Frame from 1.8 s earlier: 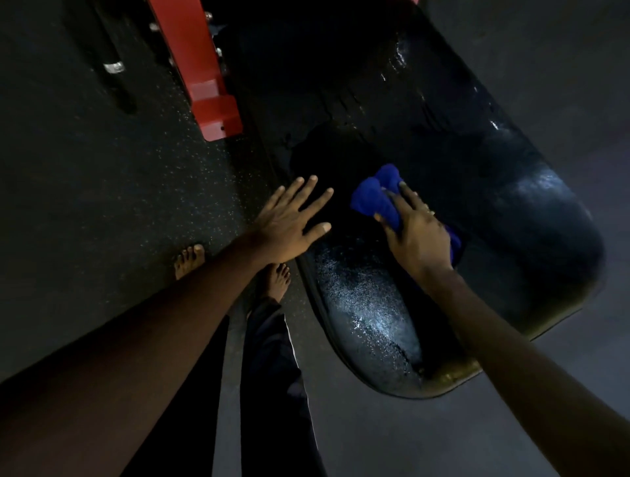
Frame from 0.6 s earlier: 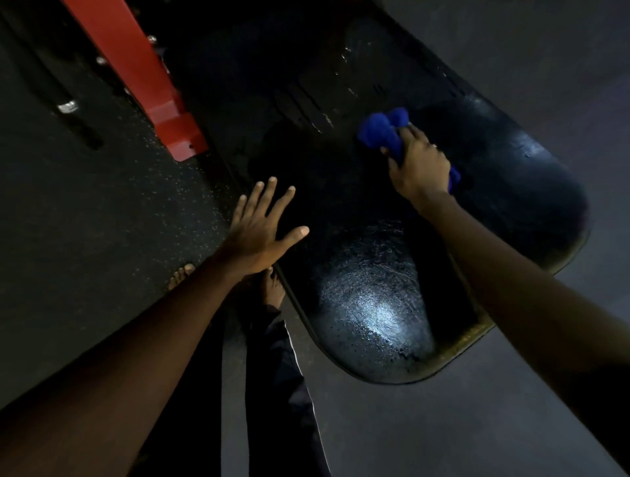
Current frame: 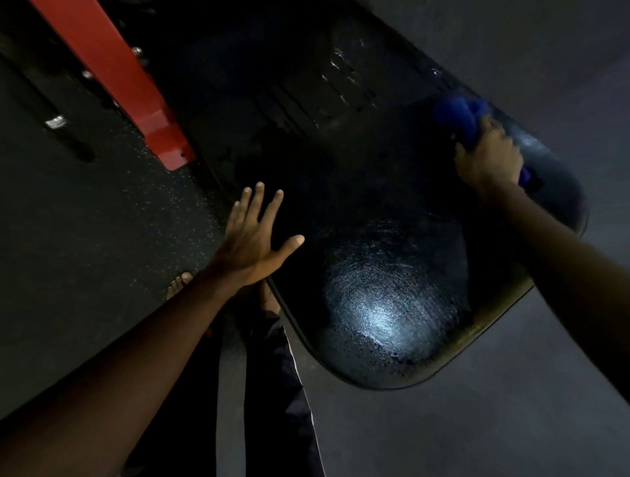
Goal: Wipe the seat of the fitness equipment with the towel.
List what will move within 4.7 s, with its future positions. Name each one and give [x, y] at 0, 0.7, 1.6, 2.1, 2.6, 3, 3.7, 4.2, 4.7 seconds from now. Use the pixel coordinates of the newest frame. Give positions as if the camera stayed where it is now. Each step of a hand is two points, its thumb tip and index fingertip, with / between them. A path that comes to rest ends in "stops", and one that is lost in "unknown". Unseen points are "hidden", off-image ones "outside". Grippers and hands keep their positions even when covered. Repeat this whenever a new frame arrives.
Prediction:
blue towel: [471, 126] [406, 100] [223, 191] [216, 129] [199, 116] [245, 145] [286, 119] [181, 99] [189, 87]
left hand: [300, 237]/[277, 191] [308, 229]/[280, 187] [308, 262]/[307, 222] [306, 260]/[304, 219] [305, 262]/[306, 220] [269, 212]/[272, 179] [266, 188]/[254, 143] [265, 183]/[256, 141] [260, 172]/[253, 136]
right hand: [460, 139]/[481, 122] [388, 118]/[404, 99] [221, 206]/[210, 182] [205, 151]/[208, 124] [196, 129]/[193, 105] [246, 156]/[235, 134] [281, 124]/[284, 96] [181, 111]/[172, 89] [193, 90]/[190, 67]

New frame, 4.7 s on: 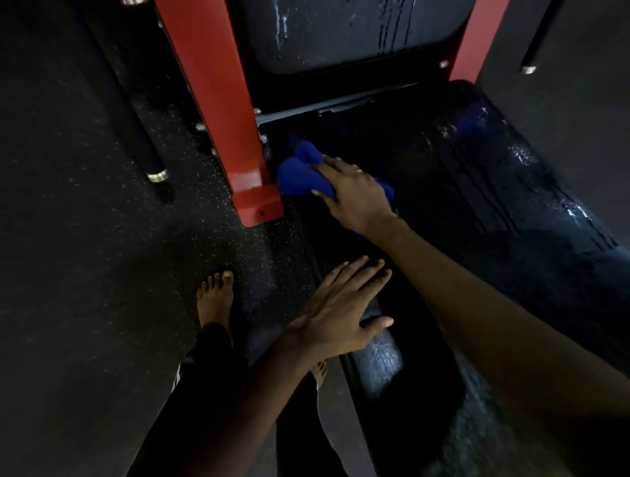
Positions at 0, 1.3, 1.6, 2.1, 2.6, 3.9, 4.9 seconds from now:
blue towel: [315, 177] [489, 177] [423, 226] [354, 180] [297, 139] [426, 398] [530, 218]
left hand: [391, 313]/[384, 259] [403, 309]/[381, 240] [425, 313]/[389, 237] [424, 313]/[387, 242] [420, 314]/[386, 248] [360, 276]/[364, 240] [431, 287]/[385, 225]
right hand: [321, 183]/[321, 156] [482, 191]/[497, 171] [434, 242]/[436, 205] [344, 197]/[353, 171] [293, 151]/[301, 129] [429, 435]/[415, 383] [519, 236]/[541, 217]

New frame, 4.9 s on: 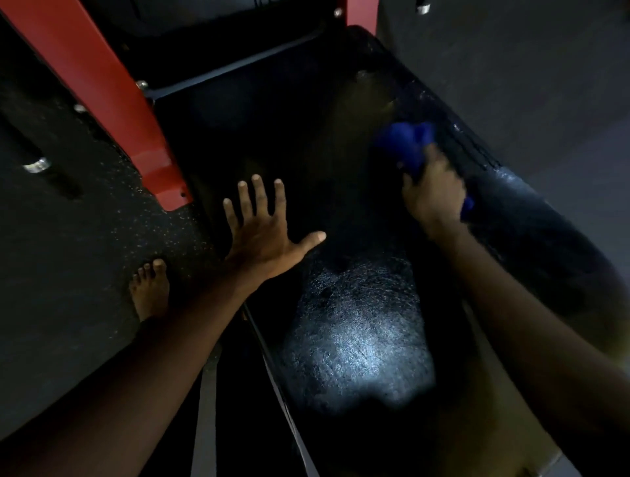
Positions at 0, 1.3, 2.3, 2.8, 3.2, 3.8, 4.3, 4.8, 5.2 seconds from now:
blue towel: [413, 152] [231, 85] [371, 48] [380, 57] [402, 62] [415, 74] [406, 99] [427, 162] [467, 113]
left hand: [323, 232]/[276, 181] [301, 195]/[265, 135] [346, 196]/[320, 132] [344, 198]/[320, 132] [344, 198]/[320, 130] [374, 199]/[352, 130] stops
right hand: [405, 170]/[424, 149] [238, 93]/[240, 67] [358, 68]/[373, 50] [379, 72]/[388, 54] [396, 75]/[409, 57] [407, 81]/[425, 70] [400, 118]/[404, 96] [419, 179]/[421, 156] [462, 115]/[470, 110]

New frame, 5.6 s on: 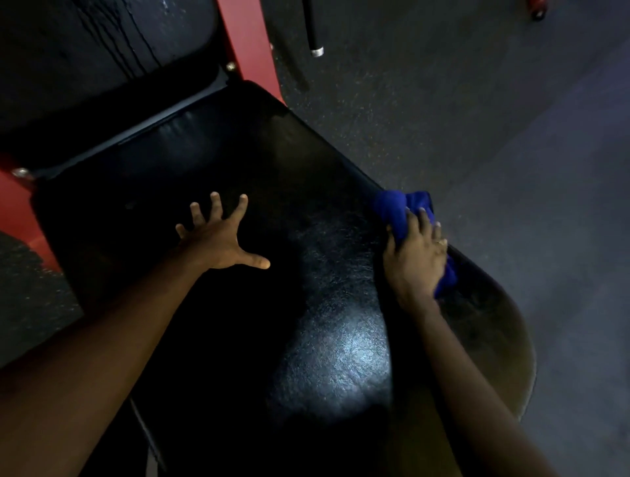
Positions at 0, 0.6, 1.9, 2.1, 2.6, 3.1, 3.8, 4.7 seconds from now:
blue towel: [409, 224] [449, 252] [505, 301] [439, 240] [492, 285] [481, 290] [494, 313] [460, 272]
left hand: [269, 267]/[245, 196] [302, 310]/[287, 230] [301, 313]/[281, 238] [301, 313]/[281, 237] [302, 313]/[281, 237] [301, 314]/[282, 237] [347, 378]/[334, 288] [360, 375]/[341, 304]
right hand: [390, 232]/[410, 214] [431, 261]/[453, 244] [479, 313]/[504, 292] [401, 248]/[420, 231] [476, 288]/[497, 282] [468, 313]/[486, 291] [469, 324]/[490, 301] [435, 270]/[456, 253]

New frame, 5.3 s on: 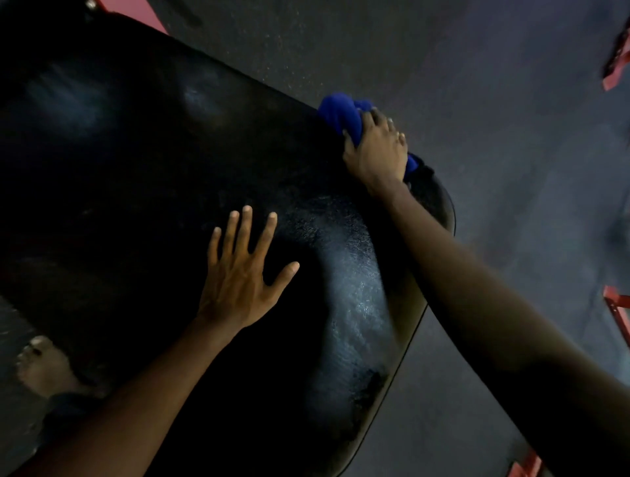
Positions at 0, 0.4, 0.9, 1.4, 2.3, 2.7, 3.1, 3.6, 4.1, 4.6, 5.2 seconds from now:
blue towel: [356, 126] [393, 198] [338, 167] [329, 161] [376, 152] [384, 183] [387, 179] [335, 180] [358, 175] [404, 166] [358, 156]
right hand: [346, 136]/[359, 119] [385, 215]/[398, 183] [333, 190]/[344, 161] [343, 192]/[346, 157] [377, 149]/[379, 144] [377, 155]/[406, 174] [384, 147]/[408, 132] [313, 210]/[347, 166] [345, 176]/[353, 142] [395, 154]/[412, 140] [324, 152]/[341, 129]

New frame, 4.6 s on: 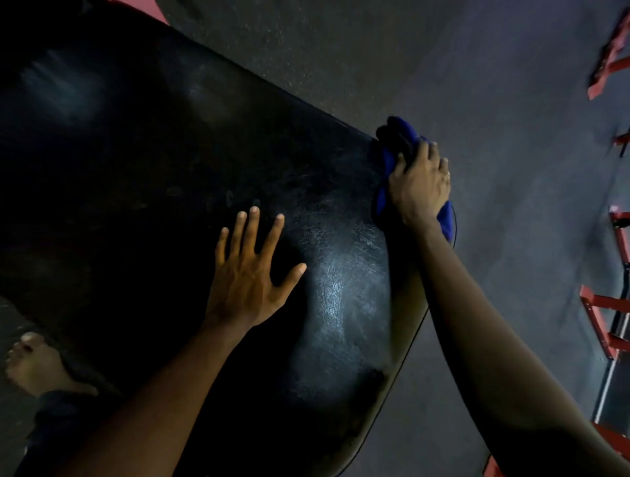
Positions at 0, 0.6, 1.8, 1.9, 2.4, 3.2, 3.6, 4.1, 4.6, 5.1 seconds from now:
blue towel: [408, 172] [364, 161] [390, 159] [343, 130] [409, 180] [403, 206] [412, 181] [432, 192] [306, 141] [247, 189]
left hand: [300, 263]/[275, 215] [299, 263]/[275, 216] [165, 230]/[143, 194] [162, 231]/[141, 193] [171, 234]/[142, 194] [178, 232]/[142, 192] [220, 265]/[203, 221] [226, 265]/[206, 220] [228, 266]/[206, 222] [159, 256]/[145, 216]
right hand: [400, 160]/[416, 146] [331, 156]/[348, 133] [367, 156]/[388, 143] [324, 129]/[345, 117] [391, 201]/[412, 170] [388, 239]/[405, 197] [403, 188]/[422, 169] [421, 193]/[444, 178] [307, 158]/[311, 122] [253, 217]/[240, 176]

